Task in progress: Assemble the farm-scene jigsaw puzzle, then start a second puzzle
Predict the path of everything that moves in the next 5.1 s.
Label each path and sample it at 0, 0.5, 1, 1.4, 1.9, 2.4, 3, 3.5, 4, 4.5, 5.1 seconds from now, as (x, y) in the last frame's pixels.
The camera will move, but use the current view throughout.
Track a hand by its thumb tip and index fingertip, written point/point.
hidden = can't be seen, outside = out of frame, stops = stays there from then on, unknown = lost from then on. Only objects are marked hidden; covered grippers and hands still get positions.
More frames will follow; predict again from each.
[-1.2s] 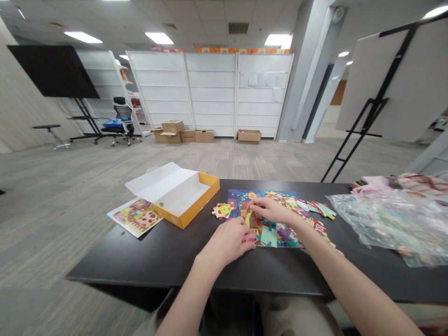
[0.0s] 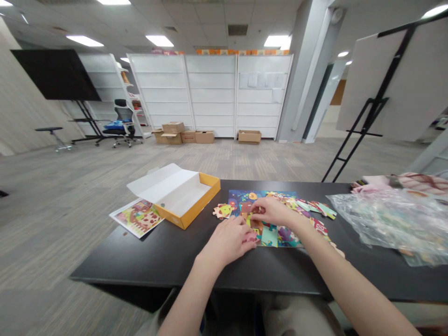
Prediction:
brown puzzle piece with lime stripe: (253, 222) (253, 220) (253, 221) (253, 220) (252, 219) (253, 218) (253, 218) (257, 220) (263, 211) (271, 206) (279, 205)
mint green puzzle piece: (270, 237) (270, 237) (270, 237) (270, 237) (270, 237) (270, 237) (270, 237) (270, 237) (278, 239) (284, 242) (288, 245)
left hand: (256, 244)/(248, 239) (254, 245)/(251, 234) (254, 245)/(251, 230) (254, 246)/(250, 234) (253, 245)/(246, 230) (253, 244)/(243, 229) (253, 245)/(243, 233) (253, 244)/(246, 234) (282, 252)/(274, 240) (292, 256)/(282, 239) (298, 262)/(296, 239)
right hand: (251, 216)/(252, 216) (250, 220)/(252, 216) (250, 220)/(254, 216) (249, 220)/(254, 216) (250, 220)/(256, 215) (251, 220)/(258, 213) (250, 220)/(257, 212) (256, 214)/(258, 212) (260, 203)/(266, 204) (269, 198)/(274, 199) (278, 197)/(282, 199)

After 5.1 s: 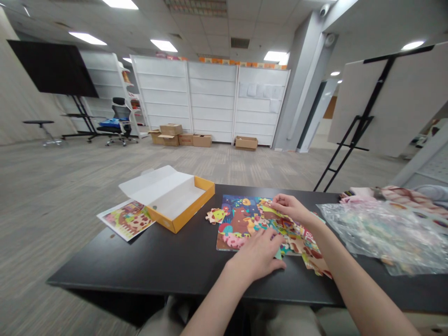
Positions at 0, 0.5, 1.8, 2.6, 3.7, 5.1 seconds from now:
brown puzzle piece with lime stripe: (271, 212) (266, 232) (260, 245) stops
mint green puzzle piece: (279, 252) (205, 233) (194, 234) stops
red and orange puzzle piece: hidden hidden hidden (294, 221) (285, 223) (267, 215)
left hand: (287, 270)/(287, 247) (210, 237)/(212, 226) (251, 250)/(251, 249) (254, 249)/(256, 235) (270, 225)/(264, 219) (266, 225)/(266, 208)
right hand: (270, 204)/(274, 207) (263, 225)/(270, 224) (273, 195)/(278, 206) (297, 234)/(299, 229) (286, 233)/(284, 217) (276, 216)/(278, 214)

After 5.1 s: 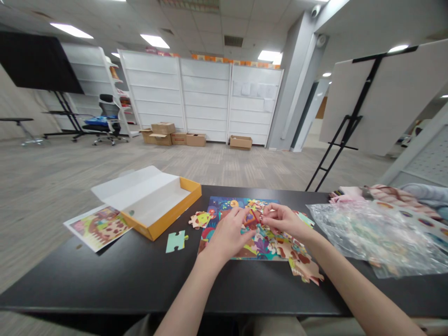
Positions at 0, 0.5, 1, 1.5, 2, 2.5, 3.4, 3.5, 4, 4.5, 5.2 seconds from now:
red and orange puzzle piece: (253, 218) (224, 214) hidden hidden hidden hidden hidden hidden hidden hidden (222, 220)
green and brown puzzle piece: hidden hidden (277, 221) (272, 218) (257, 226) (254, 234) (223, 229) (223, 231) (223, 234) stops
left hand: (252, 230)/(252, 211) (220, 218)/(223, 208) (227, 222)/(230, 215) (244, 225)/(244, 209) (252, 227)/(252, 225) (248, 226)/(252, 221) (218, 231)/(223, 218) (216, 230)/(222, 222) (213, 233)/(219, 224) (220, 235)/(222, 232) (229, 247)/(227, 252)
right hand: (262, 220)/(265, 217) (275, 208)/(277, 208) (275, 230)/(277, 218) (275, 215)/(275, 211) (261, 231)/(263, 229) (260, 233)/(256, 228) (232, 228)/(237, 222) (230, 230)/(235, 224) (232, 230)/(234, 227) (235, 228)/(235, 223) (247, 215)/(248, 218)

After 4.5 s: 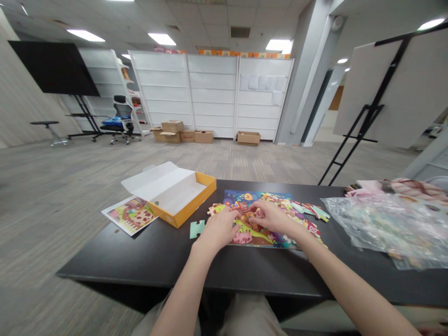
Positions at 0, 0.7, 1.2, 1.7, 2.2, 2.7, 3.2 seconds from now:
left hand: (238, 224)/(239, 221) (247, 234)/(245, 239) (221, 213)/(223, 214) (230, 209)/(232, 209) (233, 210)/(239, 210) stops
right hand: (252, 218)/(251, 213) (263, 206)/(263, 209) (263, 205)/(263, 208) (261, 207)/(260, 210) (247, 234)/(245, 224) (247, 229)/(246, 223) (247, 227)/(246, 223)

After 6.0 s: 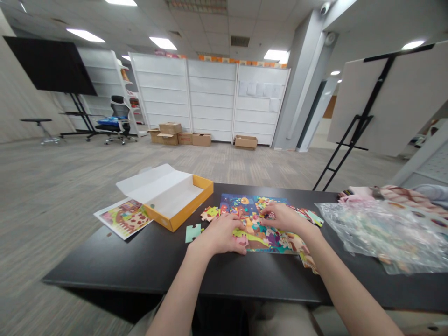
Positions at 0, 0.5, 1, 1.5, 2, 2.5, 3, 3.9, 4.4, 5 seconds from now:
puzzle piece with white fence: hidden hidden (287, 223) (287, 223) (287, 223) (288, 222) (293, 226) (278, 229) (257, 213) (271, 242)
bunch of cow-patterned puzzle pieces: (307, 259) (307, 259) (307, 259) (307, 259) (307, 259) (307, 259) (307, 259) (307, 259) (306, 250) (331, 242)
left hand: (245, 255)/(246, 233) (242, 253)/(246, 234) (245, 227)/(243, 231) (245, 224)/(244, 230) (244, 224)/(244, 231) (244, 223)/(246, 229) (260, 233)/(261, 235) (275, 235)/(276, 223) (261, 220)/(256, 210) (273, 252)/(267, 239)
right hand: (261, 221)/(262, 218) (293, 194)/(293, 196) (299, 226)/(306, 226) (306, 232)/(311, 228) (302, 217)/(302, 216) (288, 230)/(281, 216) (293, 220)/(294, 218) (282, 218)/(279, 216) (303, 262)/(298, 250) (333, 245)/(328, 244)

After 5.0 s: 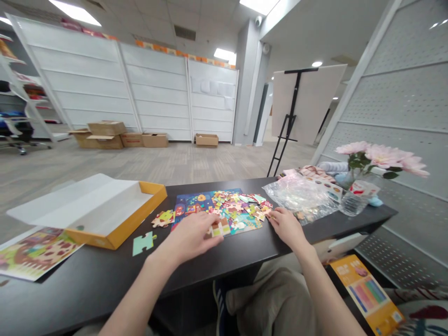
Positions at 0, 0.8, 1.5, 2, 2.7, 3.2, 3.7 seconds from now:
puzzle piece with white fence: (220, 229) (245, 249) stops
cream and brown spotted puzzle piece: hidden (235, 210) (232, 211) (233, 218) (230, 228) (212, 249) (203, 262)
bunch of cow-patterned puzzle pieces: (267, 215) (280, 219) stops
left hand: (220, 236)/(216, 227) (248, 260)/(239, 248) (228, 218)/(227, 207) (227, 213)/(225, 202) (234, 230)/(235, 220) (214, 259)/(219, 245) (207, 277)/(208, 264)
right hand: (270, 217)/(268, 217) (239, 212)/(236, 209) (238, 205)/(239, 202) (233, 214)/(233, 211) (234, 219)/(235, 217) (244, 205)/(243, 206) (234, 201)/(231, 197)

